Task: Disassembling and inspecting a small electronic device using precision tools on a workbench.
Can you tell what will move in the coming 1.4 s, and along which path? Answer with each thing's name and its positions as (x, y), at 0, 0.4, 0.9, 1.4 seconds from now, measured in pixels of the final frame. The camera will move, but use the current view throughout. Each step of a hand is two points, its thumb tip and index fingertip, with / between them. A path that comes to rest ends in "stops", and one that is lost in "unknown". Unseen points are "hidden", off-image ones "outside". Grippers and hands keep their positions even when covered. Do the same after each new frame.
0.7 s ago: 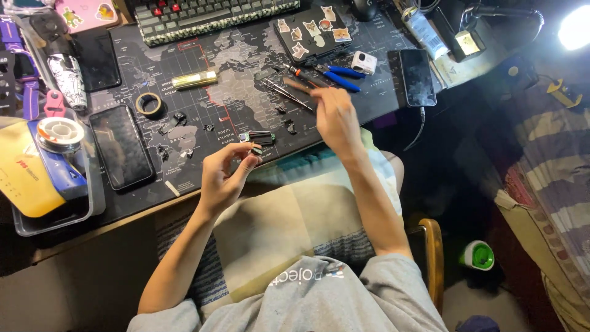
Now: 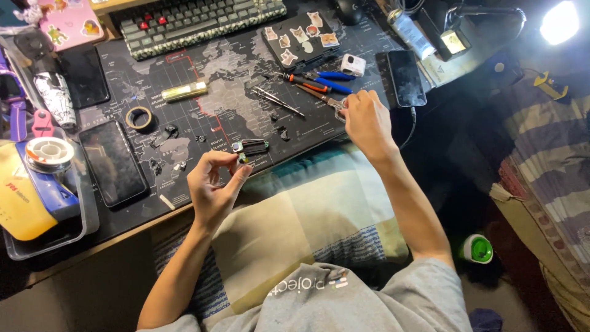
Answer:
small metal scissors: (327, 101) (296, 132) (260, 170) (295, 151)
small red and silver electronic component: (242, 160) (230, 167) stops
right hand: (342, 113)/(350, 108) (313, 154)/(315, 144) (278, 192)/(282, 172) (294, 155)/(292, 153)

